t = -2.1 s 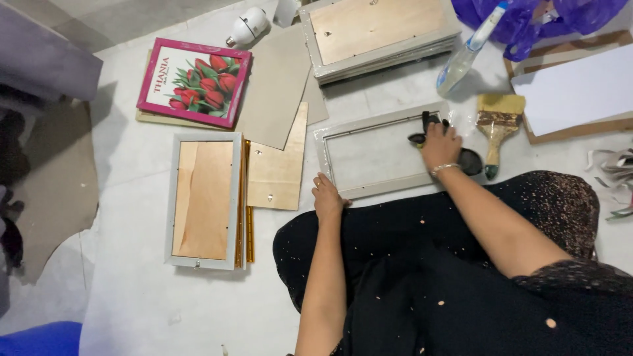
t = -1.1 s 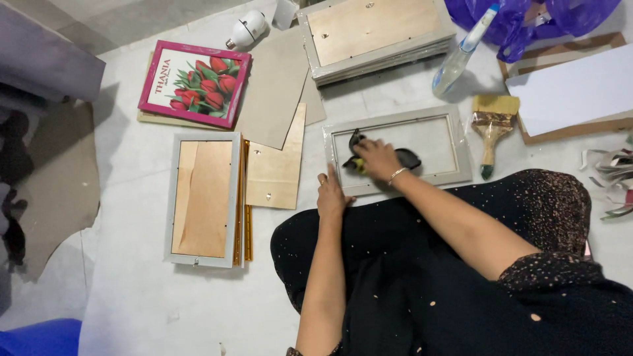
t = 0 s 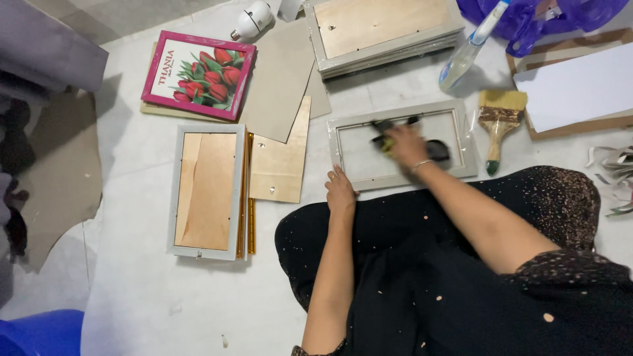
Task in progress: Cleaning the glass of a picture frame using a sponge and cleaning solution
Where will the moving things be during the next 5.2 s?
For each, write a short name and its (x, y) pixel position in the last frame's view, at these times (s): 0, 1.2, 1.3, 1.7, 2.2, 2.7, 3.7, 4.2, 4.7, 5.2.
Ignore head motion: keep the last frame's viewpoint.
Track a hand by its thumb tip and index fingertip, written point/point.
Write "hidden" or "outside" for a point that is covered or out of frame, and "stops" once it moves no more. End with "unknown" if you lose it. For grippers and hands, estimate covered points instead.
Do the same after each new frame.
yellow and black cleaning cloth: (405, 142) (455, 144) (472, 138) (472, 147) (467, 147) (468, 134) (373, 149) (370, 133) (428, 142) (417, 148)
grey picture frame with clear glass: (402, 145) (399, 144) (400, 144) (400, 143) (390, 139) (393, 139) (397, 145) stops
left hand: (357, 194)/(335, 167) (358, 193)/(335, 164) (360, 193)/(335, 165) (353, 186)/(328, 162) (345, 178)/(320, 166) (337, 170)/(328, 163) (341, 184)/(331, 169) (343, 180)/(334, 173) stops
right hand: (395, 147)/(385, 130) (439, 131)/(448, 133) (464, 133)/(463, 125) (457, 137)/(468, 136) (456, 137)/(463, 126) (473, 132)/(479, 117) (364, 165)/(356, 157) (355, 142)/(354, 135) (415, 144)/(408, 137) (409, 149)/(407, 126)

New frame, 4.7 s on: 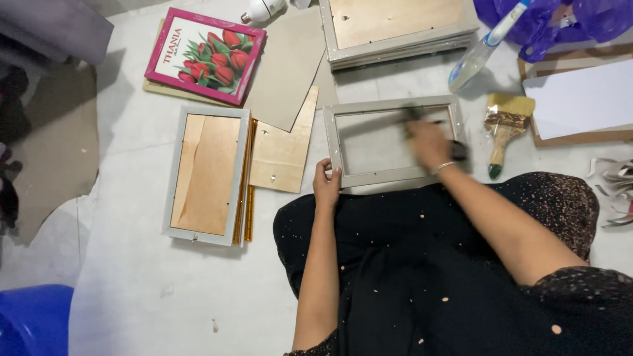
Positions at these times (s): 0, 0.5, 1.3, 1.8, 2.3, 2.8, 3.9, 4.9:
yellow and black cleaning cloth: (427, 136) (416, 142) (441, 120) (371, 155) (443, 145) (398, 131) (441, 130) (402, 144)
right hand: (414, 137)/(407, 130) (408, 142)/(407, 119) (443, 119)/(463, 97) (360, 166)/(351, 156) (431, 144)/(424, 133) (392, 140)/(379, 127) (435, 136)/(423, 117) (390, 155)/(376, 143)

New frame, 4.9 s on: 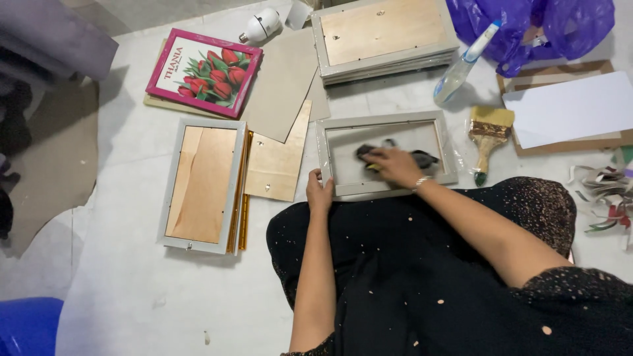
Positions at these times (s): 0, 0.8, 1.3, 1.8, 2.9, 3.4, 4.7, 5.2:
yellow and black cleaning cloth: (390, 157) (377, 160) (484, 141) (478, 145) (505, 137) (476, 144) (474, 148) (475, 149)
left hand: (332, 179)/(321, 171) (333, 176)/(322, 170) (341, 187)/(313, 170) (349, 198)/(314, 170) (305, 169)/(301, 171) (329, 186)/(312, 172) (334, 185)/(308, 173) (266, 188)/(258, 200)
right hand: (379, 168)/(365, 157) (361, 177)/(358, 164) (485, 137)/(477, 126) (477, 144)/(473, 133) (487, 131)/(478, 127) (440, 162)/(433, 155) (436, 164)/(448, 148) (450, 157)/(450, 150)

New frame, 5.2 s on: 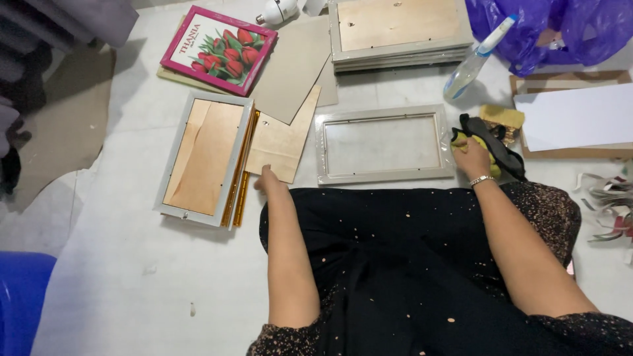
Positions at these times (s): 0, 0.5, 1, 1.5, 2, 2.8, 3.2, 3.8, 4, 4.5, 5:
yellow and black cleaning cloth: (483, 146) (484, 146) (483, 144) (495, 138) (429, 119) (351, 139) (344, 158) (349, 151) (390, 152) (373, 149) (397, 152)
light wooden backing board: (280, 141) (283, 128) (278, 135) stops
left hand: (270, 164)/(260, 177) (274, 151)/(266, 153) (288, 156)/(266, 150) (326, 169)/(312, 155) (335, 180)/(308, 154) (331, 189)/(310, 151) (328, 189)/(311, 152) (331, 190)/(310, 152) (326, 186)/(311, 151) (332, 192)/(312, 151) (330, 190)/(312, 151)
right hand: (457, 152)/(457, 146) (461, 152)/(460, 148) (458, 149)/(464, 141) (522, 138)/(522, 131) (440, 135)/(452, 117) (346, 138)/(337, 127) (333, 165)/(328, 154) (342, 148)/(335, 131) (391, 146)/(389, 130) (368, 143)/(373, 129) (393, 149)/(405, 126)

